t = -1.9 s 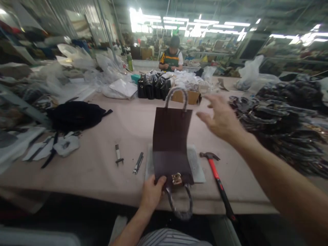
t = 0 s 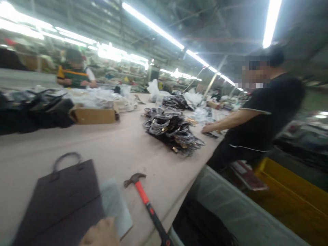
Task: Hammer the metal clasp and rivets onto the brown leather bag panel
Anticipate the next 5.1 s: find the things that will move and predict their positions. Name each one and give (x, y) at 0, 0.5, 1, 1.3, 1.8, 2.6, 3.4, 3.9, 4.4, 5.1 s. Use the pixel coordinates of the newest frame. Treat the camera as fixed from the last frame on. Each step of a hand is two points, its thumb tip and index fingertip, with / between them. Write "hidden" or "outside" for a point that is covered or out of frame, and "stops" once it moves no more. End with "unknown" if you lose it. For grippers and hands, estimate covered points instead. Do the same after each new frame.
brown leather bag panel with handles and clasp: (64, 208) (70, 206) (75, 204) (68, 210) (64, 212) (61, 211) (63, 210) stops

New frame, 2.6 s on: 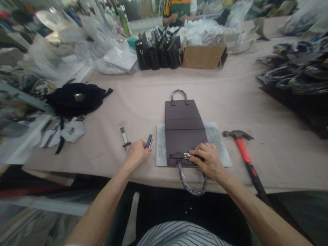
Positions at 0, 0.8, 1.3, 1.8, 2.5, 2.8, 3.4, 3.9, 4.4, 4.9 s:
two-pronged metal punch tool: (125, 137) (125, 137) (125, 137) (125, 137) (125, 137) (125, 137) (128, 137) (126, 141) (130, 140) (155, 147)
flat dark metal chisel: (149, 142) (148, 143) (146, 145) (157, 148) (147, 141) (138, 143) stops
left hand: (149, 149)/(146, 148) (146, 147)/(145, 146) (149, 150)/(147, 149) (162, 151)/(159, 149) (153, 144)/(149, 141) (133, 140)/(134, 139) (131, 141)/(128, 140) (131, 143)/(130, 141) (138, 143)/(135, 137) (165, 150)/(161, 145)

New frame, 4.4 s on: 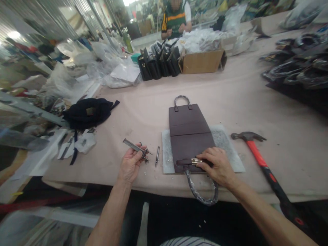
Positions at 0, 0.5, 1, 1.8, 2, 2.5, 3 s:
two-pronged metal punch tool: (136, 148) (162, 153) (162, 153) (165, 160) (166, 160) (167, 168) (167, 164)
left hand: (144, 151)/(141, 145) (171, 157)/(166, 152) (171, 159)/(167, 152) (175, 164)/(171, 160) (175, 164)/(173, 160) (174, 167)/(175, 165) (175, 164)/(174, 163)

